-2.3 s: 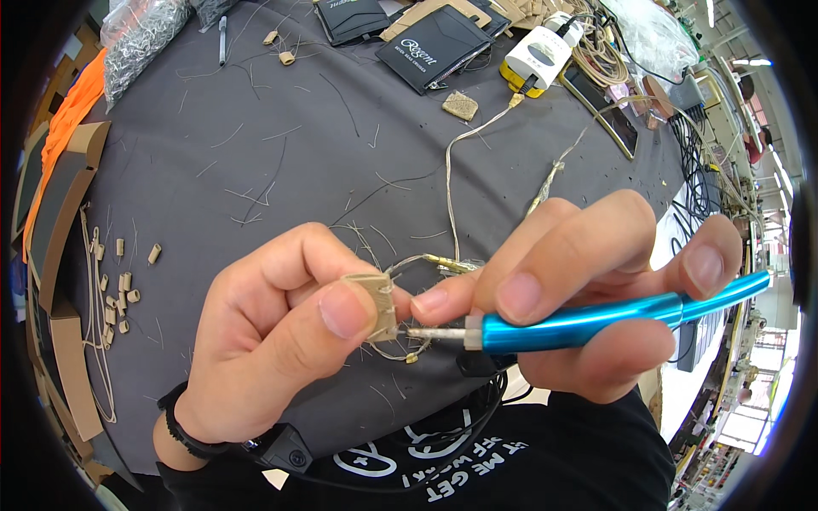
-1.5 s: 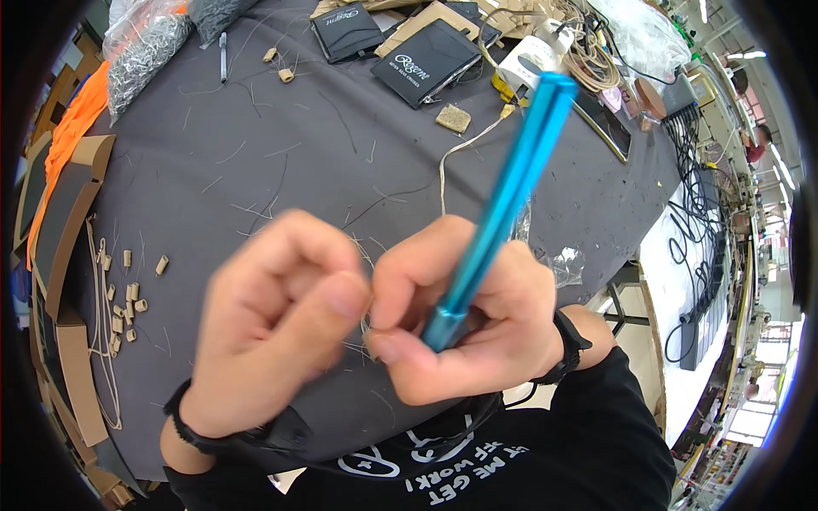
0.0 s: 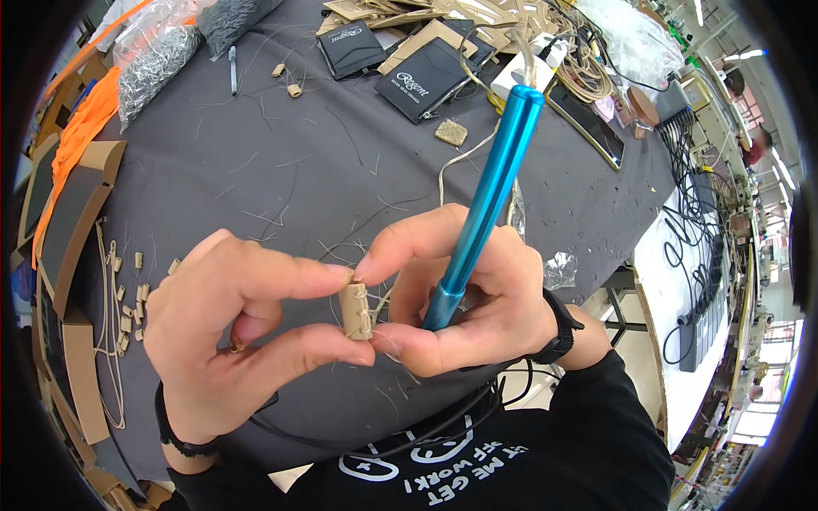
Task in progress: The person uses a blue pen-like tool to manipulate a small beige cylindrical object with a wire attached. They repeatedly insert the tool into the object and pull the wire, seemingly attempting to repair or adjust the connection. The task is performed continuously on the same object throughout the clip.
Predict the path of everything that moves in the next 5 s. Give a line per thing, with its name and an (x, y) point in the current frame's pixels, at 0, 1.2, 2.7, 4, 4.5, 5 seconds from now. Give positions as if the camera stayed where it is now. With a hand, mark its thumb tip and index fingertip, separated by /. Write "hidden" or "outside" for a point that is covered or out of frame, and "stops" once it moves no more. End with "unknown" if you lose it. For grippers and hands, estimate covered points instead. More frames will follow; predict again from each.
small beige stitched loop: (355, 310) (401, 342) (372, 329) (383, 328) (385, 328) (391, 304)
blue pen-like heating tool: (483, 215) (458, 223) (599, 305) (565, 328) (568, 327) (584, 275)
left hand: (364, 383)/(309, 287) (404, 383)/(364, 348) (365, 317)/(351, 325) (386, 323)/(340, 329) (394, 324)/(344, 329) (383, 289)/(376, 304)
right hand: (388, 345)/(376, 268) (424, 386)/(407, 297) (666, 311)/(643, 238) (644, 320)/(628, 241) (649, 315)/(638, 232) (664, 242)/(632, 181)

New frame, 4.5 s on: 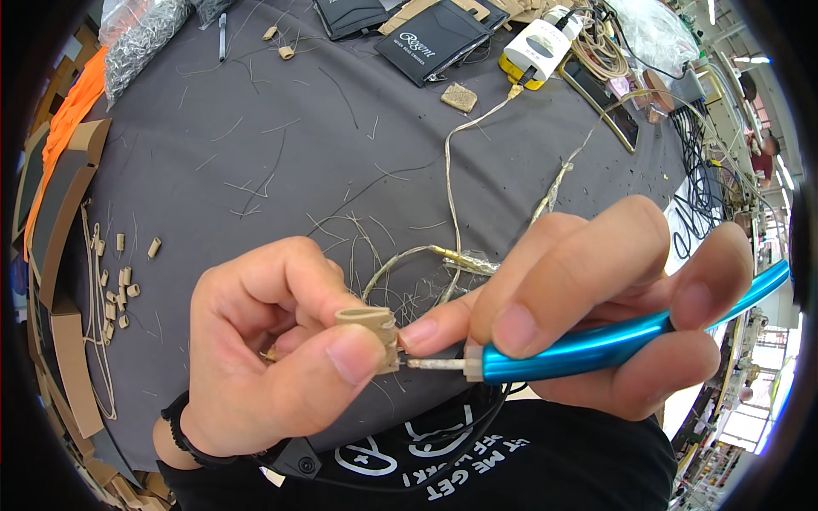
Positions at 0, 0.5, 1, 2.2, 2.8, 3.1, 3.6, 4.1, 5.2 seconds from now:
small beige stitched loop: (376, 337) (383, 305) (376, 304) (364, 331) (373, 339) (383, 340) (389, 345) stops
blue pen-like heating tool: (617, 342) (637, 274) (507, 185) (655, 339) (653, 354) (659, 352) (655, 345) (655, 342) (651, 340)
left hand: (387, 338)/(324, 335) (371, 291)/(364, 301) (331, 297)/(380, 270) (337, 333)/(397, 328) (357, 345)/(407, 327) (367, 360)/(407, 326) (380, 363)/(404, 322) stops
right hand: (705, 329)/(721, 228) (725, 240)/(705, 160) (398, 335)/(362, 238) (707, 372)/(744, 277) (651, 409)/(713, 314) (664, 411)/(729, 310) (681, 384)/(714, 299) (697, 389)/(725, 275) (697, 390)/(740, 290)

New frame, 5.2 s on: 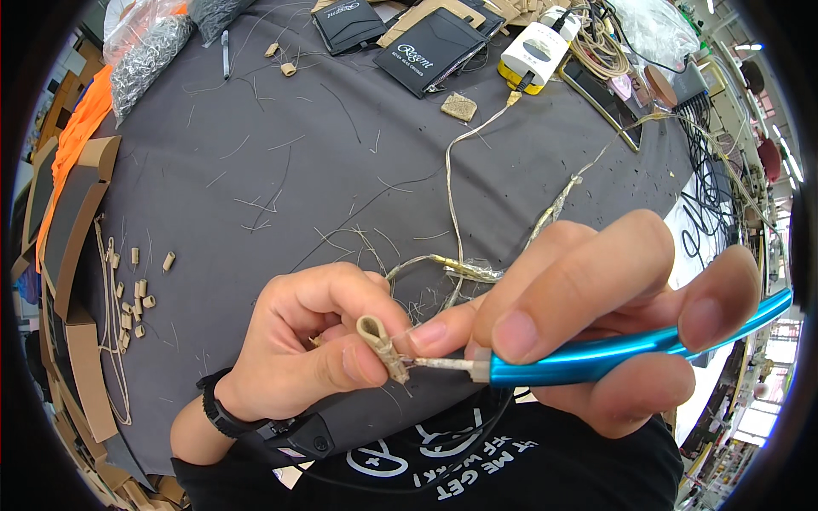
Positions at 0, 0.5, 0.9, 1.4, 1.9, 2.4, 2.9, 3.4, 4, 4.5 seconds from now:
small beige stitched loop: (383, 349) (383, 348) (381, 346) (382, 345) (354, 326) (362, 348) (364, 304) (356, 312) (362, 314) (353, 311)
blue pen-like heating tool: (629, 351) (628, 349) (627, 347) (627, 346) (651, 296) (508, 217) (468, 199) (431, 211) (464, 207) (441, 207)
left hand: (373, 365)/(399, 328) (372, 362)/(398, 327) (372, 360)/(397, 329) (370, 357)/(400, 324) (334, 342)/(376, 304) (356, 361)/(375, 316) (359, 343)/(304, 305) (342, 325)/(314, 297) (330, 328)/(318, 302) (319, 333)/(286, 284)

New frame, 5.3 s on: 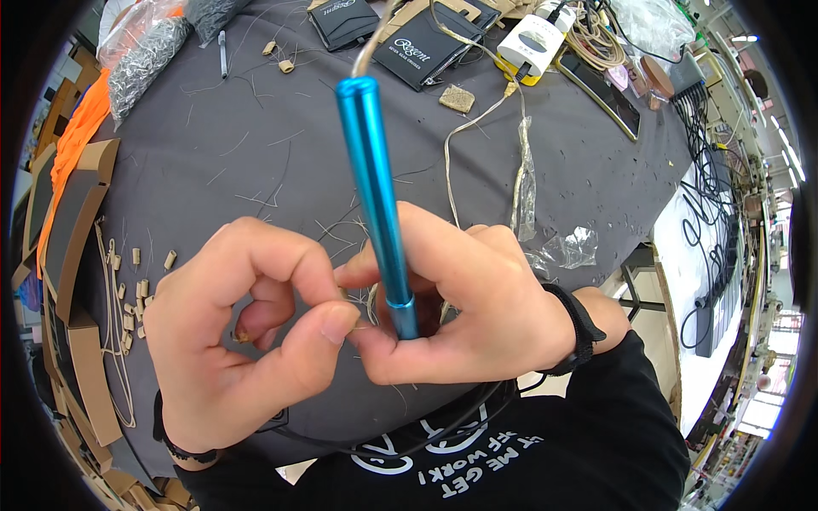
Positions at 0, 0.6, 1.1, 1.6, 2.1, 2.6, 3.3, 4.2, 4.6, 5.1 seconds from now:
small beige stitched loop: (358, 303) (362, 306) (346, 291) (357, 274) (357, 271) (356, 291) (345, 276) (364, 299) (374, 312) (357, 298)
blue pen-like heating tool: (381, 217) (472, 186) (499, 170) (462, 162) (571, 180) (625, 276) (562, 185) (474, 167) (472, 170) (569, 207)
left hand: (343, 310)/(298, 286) (319, 288)/(378, 298) (339, 307)/(318, 290) (341, 288)/(320, 277) (329, 251)/(343, 274) (324, 276)/(368, 297) (320, 251)/(320, 284) (340, 300)/(357, 294) (341, 300)/(383, 295) (320, 281)/(375, 293)
right hand: (375, 334)/(390, 273) (389, 342)/(375, 262) (394, 317)/(398, 264) (399, 291)/(400, 257) (433, 298)/(451, 239) (702, 309)/(672, 226) (472, 274)/(467, 203) (397, 328)/(405, 281) (401, 343)/(409, 292) (485, 317)/(497, 229)

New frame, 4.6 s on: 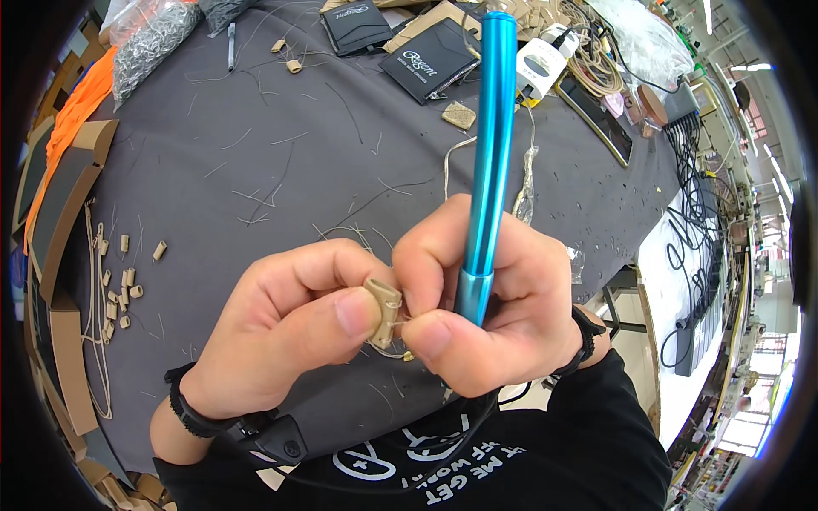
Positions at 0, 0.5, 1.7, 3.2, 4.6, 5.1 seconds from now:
small beige stitched loop: (385, 313) (370, 299) (381, 294) (362, 288) (371, 311) (376, 310)
blue pen-like heating tool: (488, 185) (579, 224) (585, 264) (562, 207) (512, 201) (502, 202)
left hand: (355, 299)/(391, 298) (339, 278)/(384, 296) (353, 249)/(379, 305) (327, 274)/(393, 295) (370, 335)/(380, 298) (376, 320)/(378, 299)
right hand: (411, 344)/(419, 296) (503, 317)/(511, 241) (648, 266)/(605, 204) (494, 276)/(467, 153) (389, 341)/(367, 259) (391, 334)/(363, 262)

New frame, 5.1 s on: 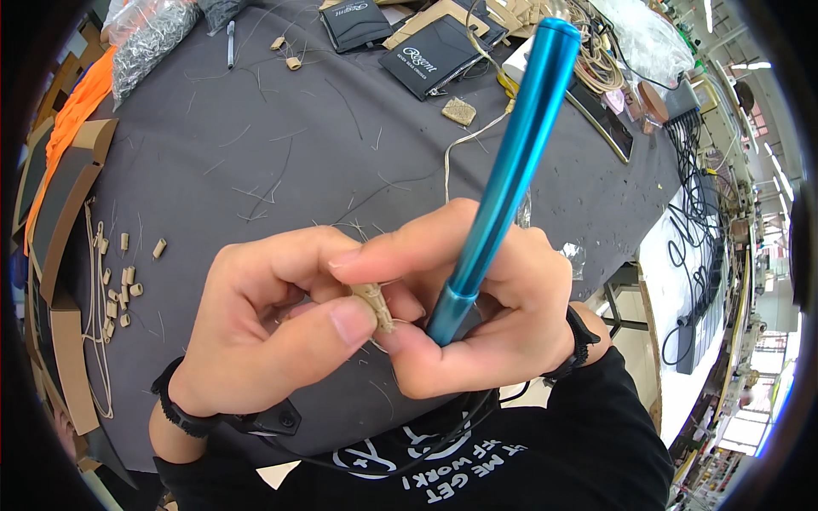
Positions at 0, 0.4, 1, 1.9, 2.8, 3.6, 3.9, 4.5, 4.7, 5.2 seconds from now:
small beige stitched loop: (376, 305) (375, 294) (384, 283) (385, 288) (386, 288) (386, 288) (386, 287) (386, 287) (386, 286) (368, 281)
blue pen-like heating tool: (505, 194) (570, 203) (620, 303) (611, 317) (609, 315) hidden hidden (606, 307) (608, 306) (586, 209)
left hand: (376, 314)/(378, 294) (376, 308)/(376, 286) (373, 280)/(379, 291) (387, 296)/(379, 292) (391, 303)/(378, 294) (389, 301)/(377, 289) (393, 303)/(380, 290) (393, 302)/(375, 288) (394, 300)/(376, 286) (365, 278)/(383, 271)
right hand: (392, 330)/(362, 256) (435, 323)/(416, 223) (646, 361)/(666, 263) (629, 379)/(664, 270) (617, 378)/(668, 274) unknown

